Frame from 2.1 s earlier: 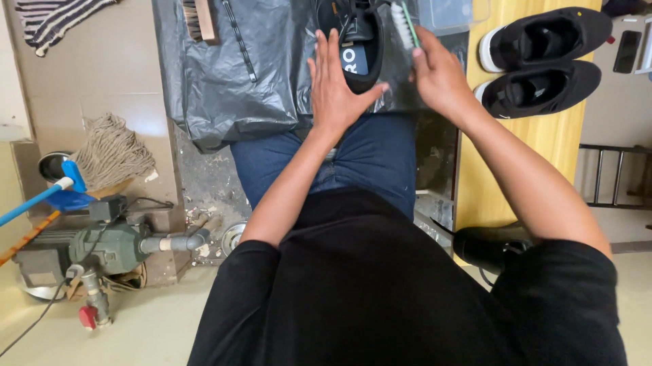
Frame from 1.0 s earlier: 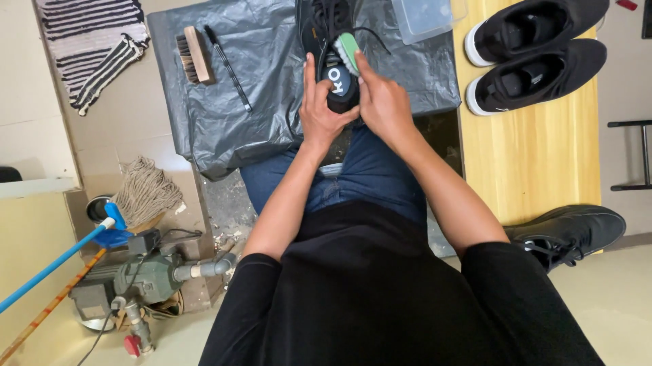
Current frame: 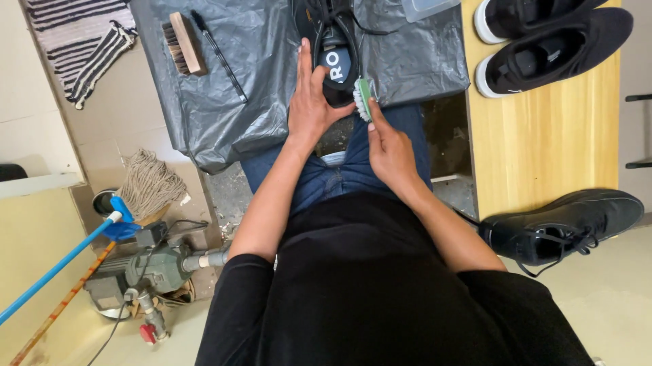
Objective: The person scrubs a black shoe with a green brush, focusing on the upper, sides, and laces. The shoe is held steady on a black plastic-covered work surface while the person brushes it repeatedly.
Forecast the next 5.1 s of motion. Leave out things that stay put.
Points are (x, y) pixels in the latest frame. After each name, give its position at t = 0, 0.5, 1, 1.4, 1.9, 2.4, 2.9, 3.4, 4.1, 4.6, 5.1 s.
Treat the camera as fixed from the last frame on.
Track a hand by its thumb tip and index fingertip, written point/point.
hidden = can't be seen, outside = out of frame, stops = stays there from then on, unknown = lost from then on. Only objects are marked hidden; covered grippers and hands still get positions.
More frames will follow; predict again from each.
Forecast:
green scrub brush with white bristles: (363, 99) (352, 30) (354, 58) (356, 79) (354, 8) (364, 83) (349, 30) outside outside (343, 7) outside
right hand: (372, 129)/(370, 99) (365, 63)/(361, 30) (362, 91)/(364, 58) (361, 114)/(365, 81) (365, 41)/(360, 6) (374, 114)/(373, 82) (367, 65)/(359, 29) (357, 3)/outside (365, 31)/outside (354, 33)/(346, 4) outside

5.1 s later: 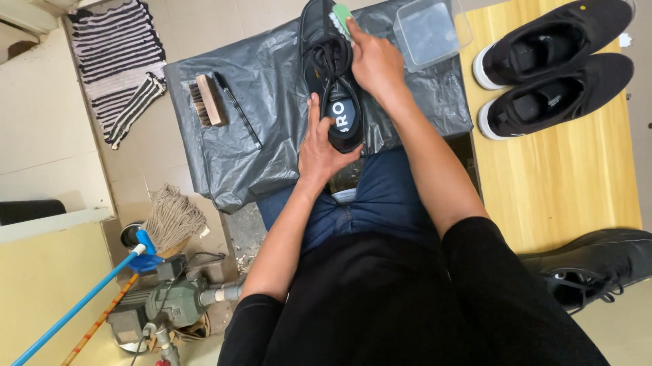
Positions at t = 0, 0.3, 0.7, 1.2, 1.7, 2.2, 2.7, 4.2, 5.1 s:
green scrub brush with white bristles: (342, 20) (341, 21) (342, 27) (340, 26) (321, 8) (341, 81) (352, 65) (352, 96) (355, 106)
right hand: (359, 44)/(348, 18) (355, 46)/(345, 22) (362, 56)/(347, 30) (354, 53)/(345, 29) (341, 26)/(326, 1) (355, 105)/(347, 80) (365, 84)/(356, 62) (371, 124)/(357, 98) (370, 130)/(362, 106)

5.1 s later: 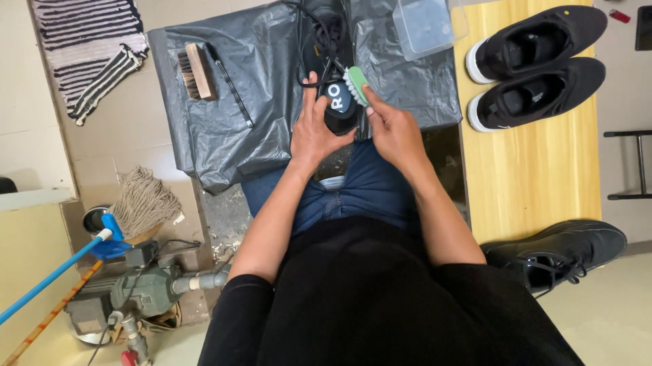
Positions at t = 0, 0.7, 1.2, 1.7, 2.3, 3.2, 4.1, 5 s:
green scrub brush with white bristles: (357, 85) (312, 18) (328, 47) outside (322, 9) (319, 24) (324, 21) (319, 1)
right hand: (370, 111)/(363, 85) (335, 34)/(322, 26) (351, 48)/(336, 46) (328, 7)/(325, 1) (349, 9)/(330, 7) (338, 26)/(332, 23) (341, 22)/(338, 19) (336, 11)/(329, 6)

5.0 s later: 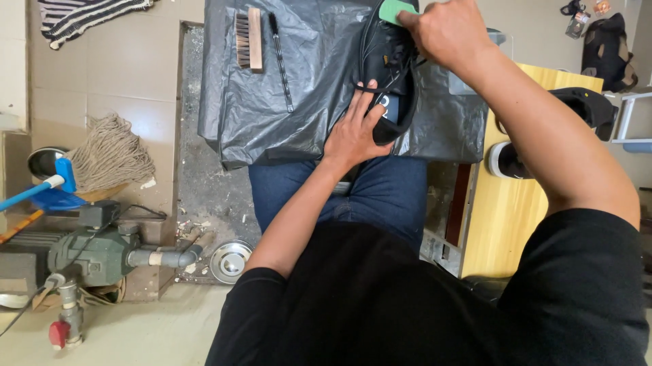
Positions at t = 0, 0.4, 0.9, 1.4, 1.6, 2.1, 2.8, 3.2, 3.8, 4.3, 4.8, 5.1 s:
green scrub brush with white bristles: (396, 12) (403, 2) outside (376, 38) outside outside outside (423, 44) (417, 70) (412, 7) (420, 67) (412, 38)
left hand: (390, 137)/(383, 108) (392, 136)/(383, 109) (391, 139)/(383, 109) (390, 140)/(383, 106) (391, 139)/(383, 105) (390, 140)/(382, 110) (391, 142)/(374, 118) (390, 140)/(377, 115) (388, 140)/(376, 112) (386, 142)/(369, 115) stops
right hand: (411, 28)/(402, 20) (422, 18)/(410, 10) (420, 12)/(413, 12) (404, 39)/(388, 32) outside/(425, 1) outside outside (431, 68)/(424, 53) (421, 92)/(416, 75) (417, 36)/(416, 13) (428, 83)/(424, 66) (415, 62)/(413, 41)

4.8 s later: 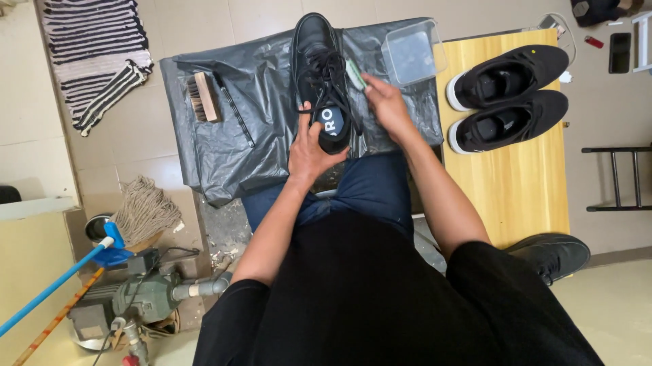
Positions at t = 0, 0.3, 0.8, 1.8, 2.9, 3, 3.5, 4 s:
green scrub brush with white bristles: (356, 75) (341, 52) (361, 66) (330, 70) (345, 96) (349, 55) (341, 92) (323, 62)
right hand: (366, 87)/(360, 72) (350, 72)/(344, 54) (371, 87)/(364, 68) (343, 89)/(334, 69) (363, 113)/(352, 97) (364, 80)/(355, 61) (356, 116)/(344, 100) (338, 85)/(329, 70)

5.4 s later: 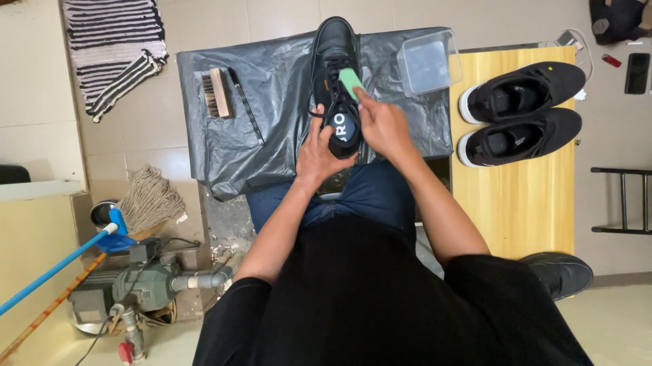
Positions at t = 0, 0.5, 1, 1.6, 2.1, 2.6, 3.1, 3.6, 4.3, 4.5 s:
green scrub brush with white bristles: (351, 83) (349, 50) (375, 53) (357, 92) (353, 96) (342, 66) (330, 45) (331, 62) (341, 31) (345, 76)
right hand: (363, 108)/(354, 90) (359, 74)/(350, 56) (382, 77)/(376, 59) (374, 109)/(362, 93) (369, 115)/(357, 96) (358, 87)/(346, 70) (349, 64)/(338, 48) (349, 79)/(337, 69) (357, 48)/(345, 33) (359, 94)/(348, 78)

